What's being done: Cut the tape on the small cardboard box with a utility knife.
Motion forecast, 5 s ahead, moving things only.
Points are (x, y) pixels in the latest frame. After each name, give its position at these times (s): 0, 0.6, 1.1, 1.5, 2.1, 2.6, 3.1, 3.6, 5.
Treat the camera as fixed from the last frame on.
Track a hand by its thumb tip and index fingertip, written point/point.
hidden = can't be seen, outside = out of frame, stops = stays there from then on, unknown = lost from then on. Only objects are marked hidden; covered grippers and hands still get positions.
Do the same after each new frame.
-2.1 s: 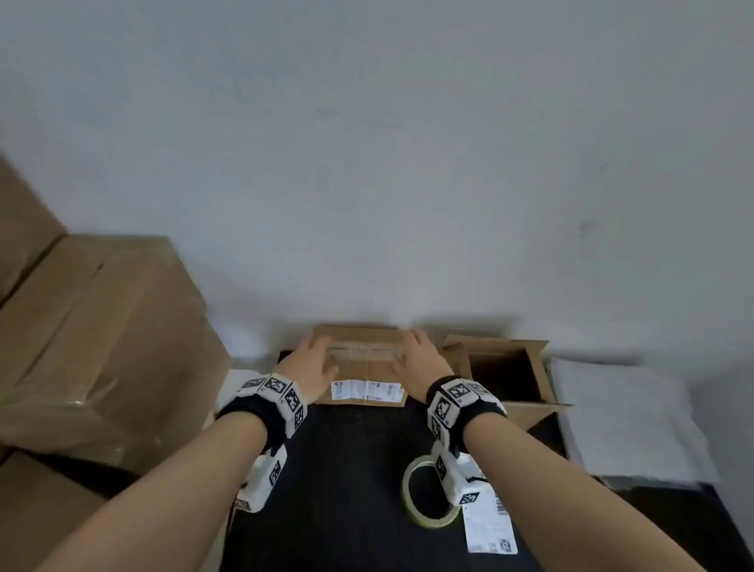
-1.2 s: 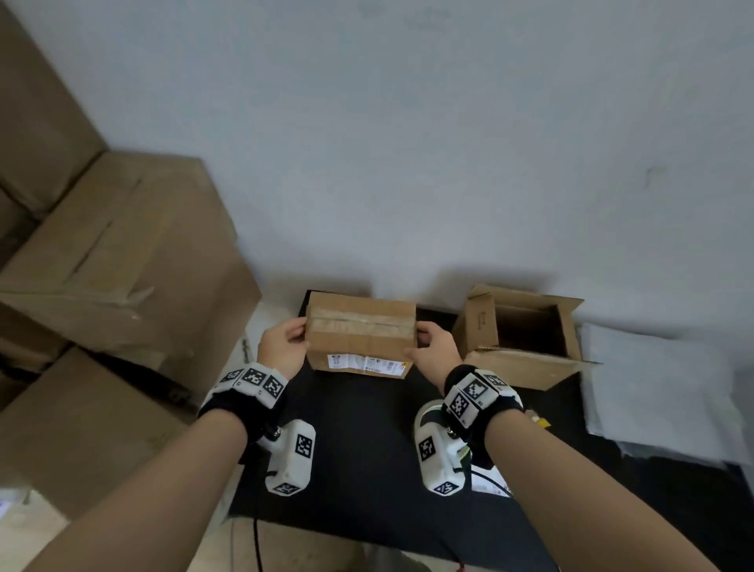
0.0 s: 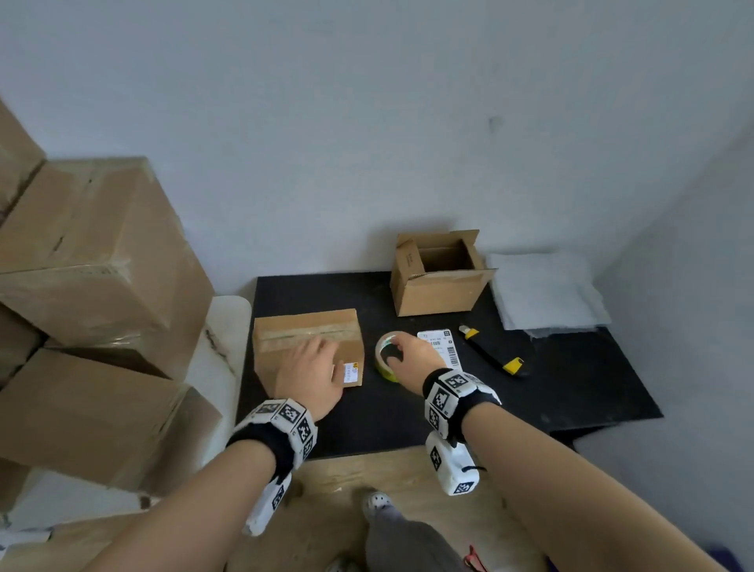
yellow and black utility knife: (492, 351) (492, 351) (485, 345) (483, 344) (405, 330) (329, 334) (295, 333) (286, 331) (279, 330)
left hand: (342, 356)/(340, 342) (467, 366)/(460, 361) (459, 379)/(455, 374) (451, 371)/(447, 368) (350, 362)/(352, 343) (291, 382)/(291, 340) (283, 381)/(290, 344) stops
right hand: (391, 354)/(393, 336) (496, 357)/(492, 342) (501, 366)/(488, 333) (492, 365)/(487, 345) (396, 333)/(397, 327) (324, 341)/(318, 319) (300, 333)/(296, 326) (291, 327)/(280, 322) (290, 317)/(279, 315)

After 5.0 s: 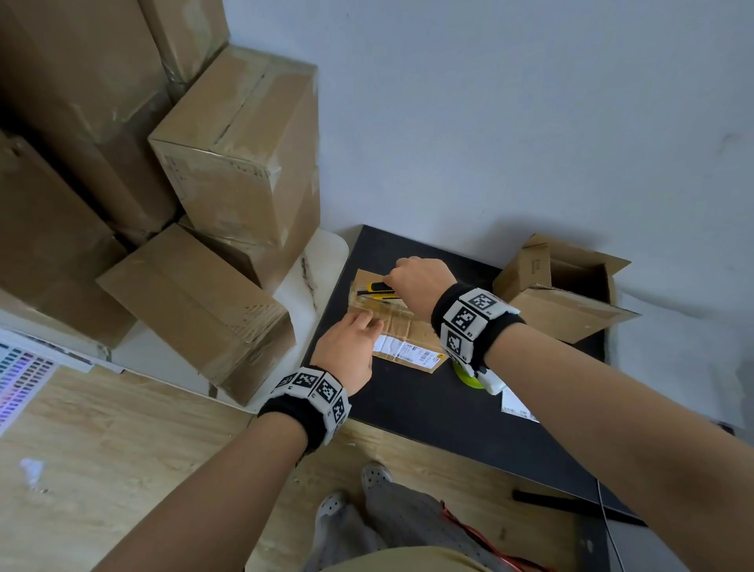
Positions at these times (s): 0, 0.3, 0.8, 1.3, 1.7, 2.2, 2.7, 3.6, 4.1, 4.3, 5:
yellow and black utility knife: (383, 290) (396, 295) (420, 304) (429, 308) (424, 305) (417, 303) (450, 313) (502, 334) (503, 348) (501, 359) (501, 354)
left hand: (369, 344)/(384, 308) (370, 348)/(391, 313) (378, 347)/(394, 316) (382, 346)/(398, 310) (380, 347)/(399, 309) (380, 346)/(400, 306) (379, 351)/(398, 311) (381, 350)/(398, 318) (404, 342)/(419, 312) (415, 337)/(428, 304) (415, 329)/(427, 303)
right hand: (399, 282)/(387, 275) (414, 286)/(402, 283) (437, 299)/(424, 288) (441, 318)/(426, 291) (446, 310)/(422, 281) (447, 308)/(428, 288) (478, 323)/(456, 296) (530, 347)/(505, 318) (514, 365)/(512, 335) (501, 356)/(502, 328) (501, 350)/(498, 328)

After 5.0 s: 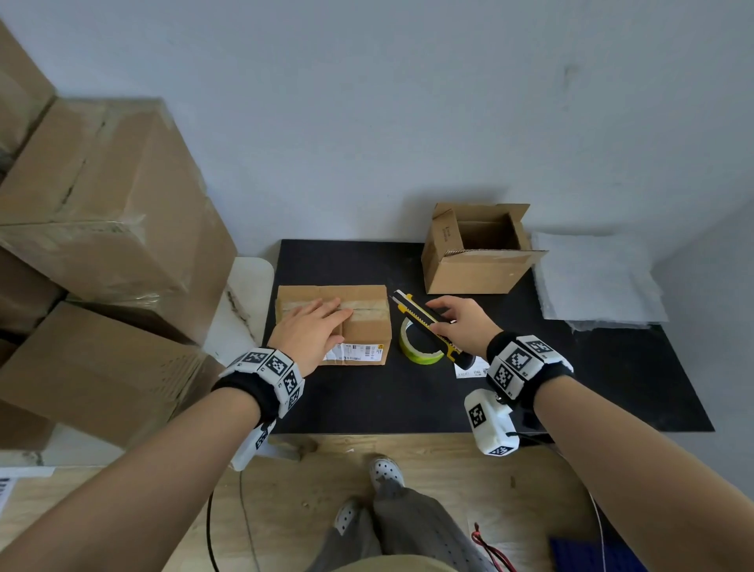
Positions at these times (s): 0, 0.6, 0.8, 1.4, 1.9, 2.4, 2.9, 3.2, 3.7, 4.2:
small cardboard box with label: (333, 324) (333, 323) (334, 323) (334, 323) (334, 322) (334, 322) (333, 321) (334, 325) (315, 312) (339, 317)
yellow and black utility knife: (432, 328) (436, 335) (437, 339) (434, 328) (435, 331) (439, 338) (445, 351) (449, 346) (439, 337) (440, 335)
left hand: (345, 330)/(351, 302) (344, 330)/(351, 303) (345, 331)/(352, 305) (348, 332)/(350, 294) (343, 336)/(346, 301) (345, 335)/(340, 291) (346, 332)/(335, 279) (326, 346)/(334, 293) (327, 328)/(294, 302) (300, 321)/(341, 279)
right hand: (430, 325)/(425, 304) (436, 331)/(426, 311) (437, 334)/(426, 314) (434, 325)/(424, 304) (435, 327)/(425, 307) (439, 333)/(426, 312) (445, 347)/(432, 327) (449, 344)/(439, 321) (439, 334)/(429, 315) (437, 330)/(431, 311)

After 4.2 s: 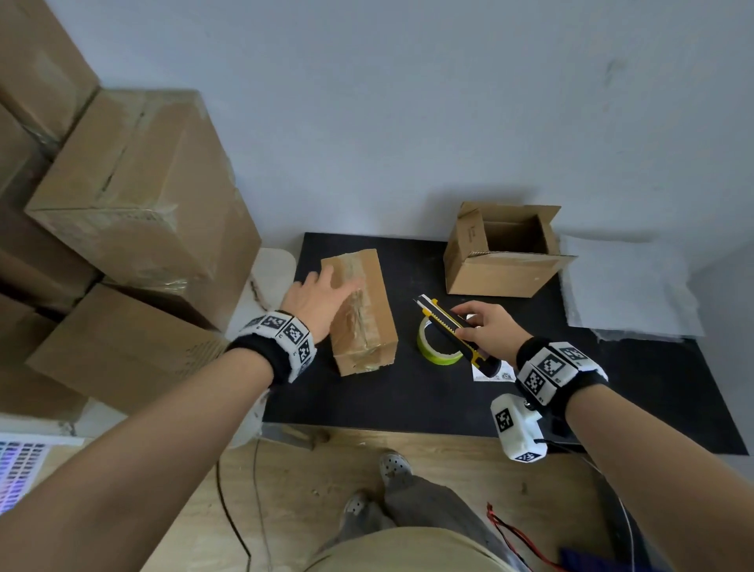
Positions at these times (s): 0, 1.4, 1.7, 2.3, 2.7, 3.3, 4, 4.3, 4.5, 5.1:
yellow and black utility knife: (458, 335) (445, 326) (443, 322) (442, 320) (447, 326) (450, 338) (455, 352) (474, 363) (475, 382) (428, 390)
left hand: (320, 313)/(362, 274) (364, 328)/(365, 275) (364, 327)/(367, 276) (366, 327)/(365, 277) (367, 322)/(366, 274) (368, 325)/(369, 276) (373, 325)/(379, 283) (372, 326)/(375, 285) (361, 325)/(375, 296) (350, 338)/(366, 315)
right hand: (456, 330)/(451, 310) (448, 327)/(437, 304) (445, 322)/(434, 301) (446, 318)/(434, 297) (450, 325)/(437, 305) (452, 337)/(440, 315) (460, 350)/(448, 327) (474, 361)/(467, 339) (467, 392)/(466, 361) (427, 401)/(424, 375)

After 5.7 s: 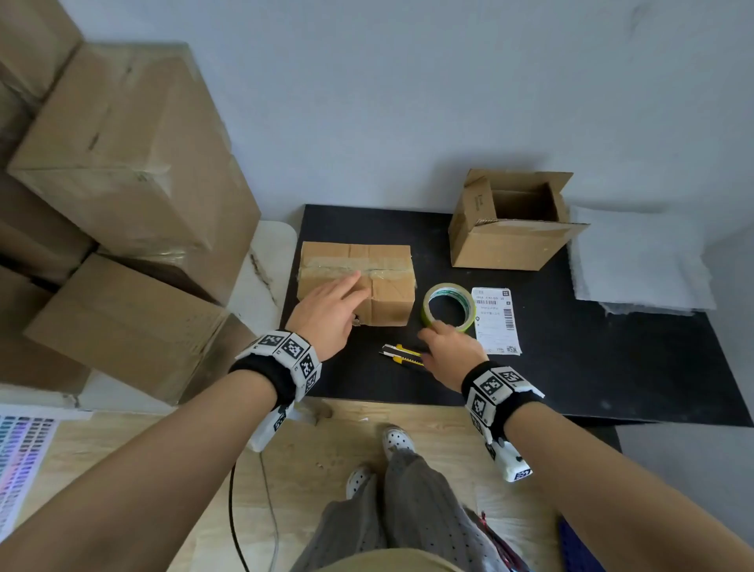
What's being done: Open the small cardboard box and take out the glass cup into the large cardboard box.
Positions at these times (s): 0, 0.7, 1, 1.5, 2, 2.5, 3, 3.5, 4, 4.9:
small cardboard box with label: (356, 283) (351, 279) (361, 279) (363, 277) (367, 274) (368, 279) (375, 276) (367, 272) (364, 275) (364, 268)
left hand: (350, 313)/(369, 285) (333, 305)/(350, 278) (349, 303)/(364, 275) (344, 293)/(364, 276) (343, 292)/(364, 282) (323, 288)/(326, 249) (320, 279)/(321, 269) (338, 275)/(342, 269) (339, 291)/(339, 275) (347, 287)/(323, 235)
right hand: (421, 351)/(420, 335) (380, 284)/(376, 253) (393, 273)/(394, 242) (394, 257)/(396, 253) (408, 232)/(402, 225) (405, 261)/(405, 252) (404, 278)/(415, 273) (402, 288)/(401, 256) (404, 299)/(380, 273) (404, 280)/(417, 247)

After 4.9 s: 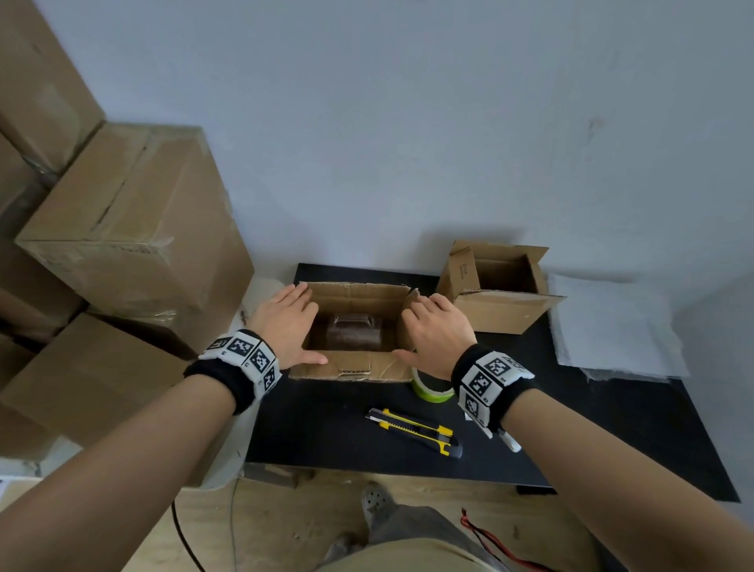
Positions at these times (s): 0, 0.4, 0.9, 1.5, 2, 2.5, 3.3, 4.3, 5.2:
clear glass cup with handle: (353, 334) (353, 334) (353, 334) (338, 336) (359, 310) (440, 309) (505, 269) (505, 281) (511, 285)
left hand: (336, 353)/(315, 300) (332, 356)/(316, 289) (330, 357)/(313, 293) (309, 335)/(301, 316) (344, 339)/(346, 279) (434, 332)/(431, 284) (505, 282)/(489, 250) (492, 291)/(480, 273) (498, 295)/(473, 263)
right hand: (392, 347)/(406, 314) (392, 354)/(411, 314) (351, 321)/(350, 307) (348, 313)/(346, 312) (376, 289)/(364, 282) (465, 294)/(465, 261) (542, 286)/(533, 246) (527, 295)/(522, 262) (545, 284)/(536, 266)

